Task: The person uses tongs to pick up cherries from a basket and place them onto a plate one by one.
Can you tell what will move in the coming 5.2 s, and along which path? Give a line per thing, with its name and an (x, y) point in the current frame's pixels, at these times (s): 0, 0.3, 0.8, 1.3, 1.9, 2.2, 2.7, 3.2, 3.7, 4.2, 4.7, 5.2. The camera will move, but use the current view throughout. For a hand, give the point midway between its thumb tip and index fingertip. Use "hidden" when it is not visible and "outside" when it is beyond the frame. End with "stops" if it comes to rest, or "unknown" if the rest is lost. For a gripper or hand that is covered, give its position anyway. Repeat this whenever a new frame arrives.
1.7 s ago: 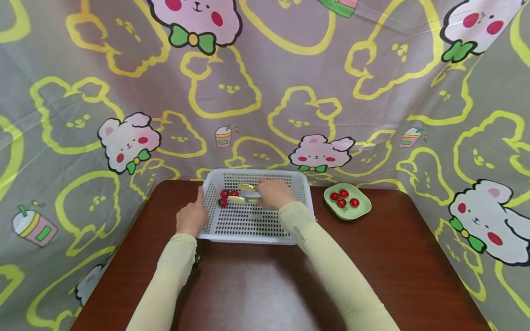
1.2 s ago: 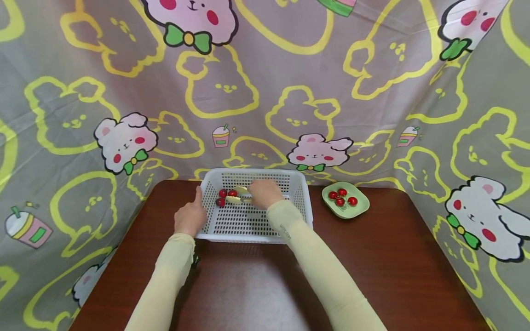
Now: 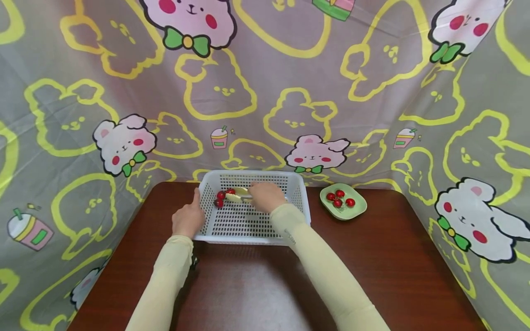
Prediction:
yellow-tipped metal tongs: (243, 196) (247, 193) (252, 190) (259, 191) (275, 197) (282, 199) (296, 200) (310, 201) (324, 200) (334, 202) (338, 203) (343, 205)
bright red cherry: (231, 192) (233, 188) (235, 182) (239, 181) (254, 186) (261, 187) (275, 186) (290, 185) (305, 183) (316, 185) (320, 186) (325, 187)
right hand: (251, 201) (254, 199) (260, 195) (266, 198) (284, 206) (290, 209) (305, 212) (319, 211) (333, 211) (344, 215) (349, 216) (353, 217)

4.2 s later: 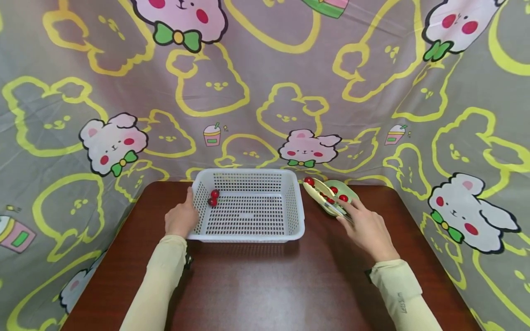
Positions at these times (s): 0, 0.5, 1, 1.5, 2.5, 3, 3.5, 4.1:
yellow-tipped metal tongs: (328, 199) (332, 199) (337, 201) (341, 204) (344, 209) stops
bright red cherry: (310, 182) (314, 183) (319, 183) (324, 187) (330, 196) stops
right hand: (337, 211) (342, 212) (346, 213) (351, 215) stops

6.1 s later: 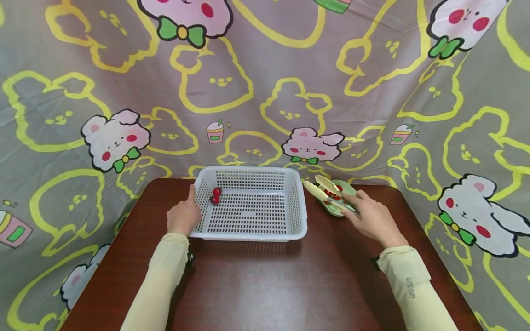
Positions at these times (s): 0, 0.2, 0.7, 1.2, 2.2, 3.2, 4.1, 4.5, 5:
yellow-tipped metal tongs: (331, 196) (325, 195) (307, 195) (283, 194) (268, 194) (246, 197) (231, 202) stops
right hand: (342, 205) (336, 204) (318, 203) (293, 202) (275, 199) (250, 200) (237, 204) stops

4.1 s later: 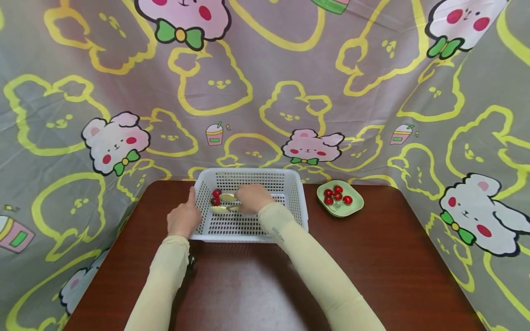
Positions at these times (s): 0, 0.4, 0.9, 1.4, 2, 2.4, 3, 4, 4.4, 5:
yellow-tipped metal tongs: (232, 204) (231, 202) (232, 201) (236, 194) (243, 194) (253, 195) (266, 197) (289, 197) (301, 197) (322, 196)
dark red cherry with stem: (215, 201) (216, 200) (218, 196) (218, 190) (222, 188) (232, 187) (244, 188) (268, 186) (280, 185) (301, 182)
right hand: (238, 206) (237, 205) (239, 205) (244, 199) (252, 199) (263, 202) (275, 203) (299, 206) (312, 206) (333, 206)

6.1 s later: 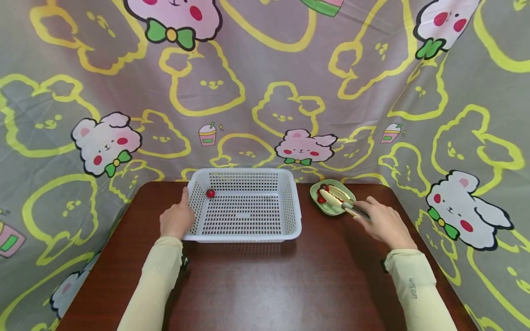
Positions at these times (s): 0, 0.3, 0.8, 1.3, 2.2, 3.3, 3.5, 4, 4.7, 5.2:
yellow-tipped metal tongs: (344, 203) (348, 206) (348, 208) (347, 208) (346, 207) (314, 191) (305, 191) (278, 190) (240, 195) (228, 197)
dark red cherry with stem: (325, 188) (330, 193) (331, 196) hidden hidden hidden hidden hidden (328, 204) (328, 204)
right hand: (355, 212) (358, 215) (358, 216) (357, 216) (357, 216) (323, 200) (314, 199) (286, 197) (246, 198) (233, 198)

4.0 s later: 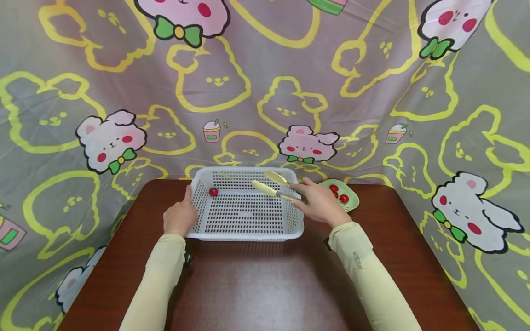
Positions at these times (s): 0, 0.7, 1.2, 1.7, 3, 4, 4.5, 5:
yellow-tipped metal tongs: (281, 188) (243, 193) (231, 195) (229, 194) (236, 188) (268, 191) (286, 193) (303, 196)
red cherry: (214, 191) (214, 191) (214, 191) (214, 190) (217, 181) (245, 178) (263, 177) (280, 174)
right hand: (289, 195) (249, 196) (236, 196) (235, 198) (243, 192) (277, 196) (295, 201) (310, 205)

